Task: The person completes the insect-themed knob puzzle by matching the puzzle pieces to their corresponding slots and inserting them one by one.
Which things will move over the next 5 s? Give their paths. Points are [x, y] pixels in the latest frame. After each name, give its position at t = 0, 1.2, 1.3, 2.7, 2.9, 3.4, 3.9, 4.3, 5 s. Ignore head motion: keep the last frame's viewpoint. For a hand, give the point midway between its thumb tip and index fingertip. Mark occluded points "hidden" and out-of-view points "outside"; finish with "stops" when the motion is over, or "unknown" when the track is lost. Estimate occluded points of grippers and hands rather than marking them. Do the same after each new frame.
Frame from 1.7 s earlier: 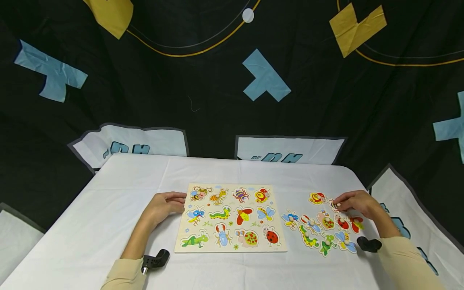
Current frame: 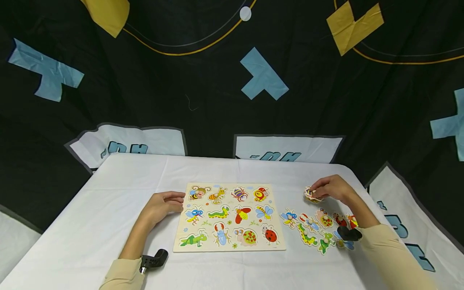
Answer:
spider puzzle piece: [312, 194] [280, 189] [279, 189] [250, 191] [246, 191] [241, 194] stops
right hand: [304, 191] [273, 187] [271, 187] [243, 188] [240, 188] [235, 190] [233, 191] stops

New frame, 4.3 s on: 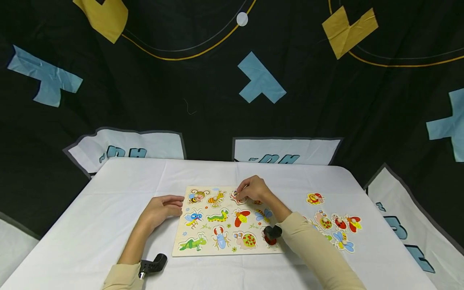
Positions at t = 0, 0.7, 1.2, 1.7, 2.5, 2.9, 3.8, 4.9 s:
right hand: [232, 195] [231, 196] [231, 196] [231, 196] [237, 193] [247, 189] [275, 188] [298, 187]

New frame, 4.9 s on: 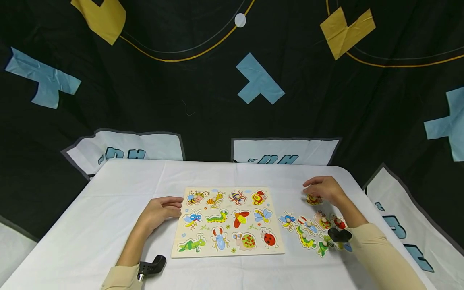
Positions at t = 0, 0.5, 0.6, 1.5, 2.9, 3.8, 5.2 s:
yellow and red bug puzzle piece: [314, 199] [314, 199] [314, 199] [313, 199] [314, 199] [310, 197] [284, 196]
right hand: [297, 188] [305, 190] [306, 190] [306, 195] [306, 198] [304, 195] [278, 192]

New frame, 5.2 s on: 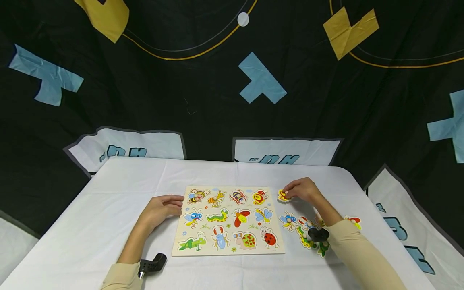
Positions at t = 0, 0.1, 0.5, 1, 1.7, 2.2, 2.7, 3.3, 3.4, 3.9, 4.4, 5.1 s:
yellow and red bug puzzle piece: [285, 196] [284, 196] [279, 194] [272, 194] [262, 195] stops
right hand: [279, 192] [277, 192] [273, 190] [266, 190] [257, 192] [255, 193] [253, 195] [253, 196] [253, 196] [253, 196] [253, 194] [262, 193]

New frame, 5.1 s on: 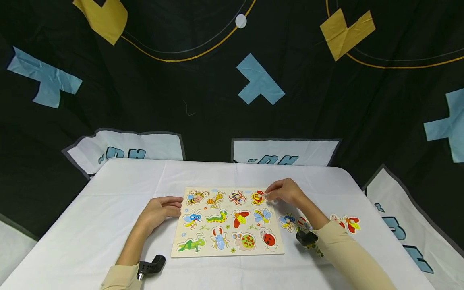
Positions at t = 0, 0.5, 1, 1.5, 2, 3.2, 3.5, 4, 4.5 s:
right hand: [261, 194] [266, 197] [271, 201] [274, 207] [278, 213] [280, 221] stops

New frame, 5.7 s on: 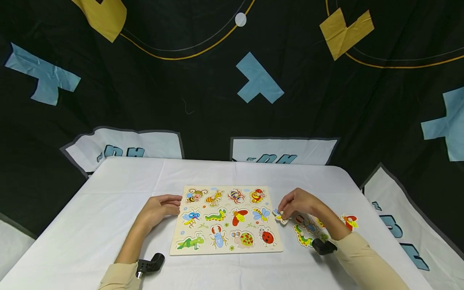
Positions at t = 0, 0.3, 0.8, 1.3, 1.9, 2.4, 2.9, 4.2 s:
blue dragonfly puzzle piece: [281, 216] [277, 214] [271, 212] [264, 211] [255, 211] [244, 210] [232, 209] [202, 213]
right hand: [274, 213] [271, 211] [265, 209] [258, 208] [249, 207] [238, 207] [227, 207] [197, 210]

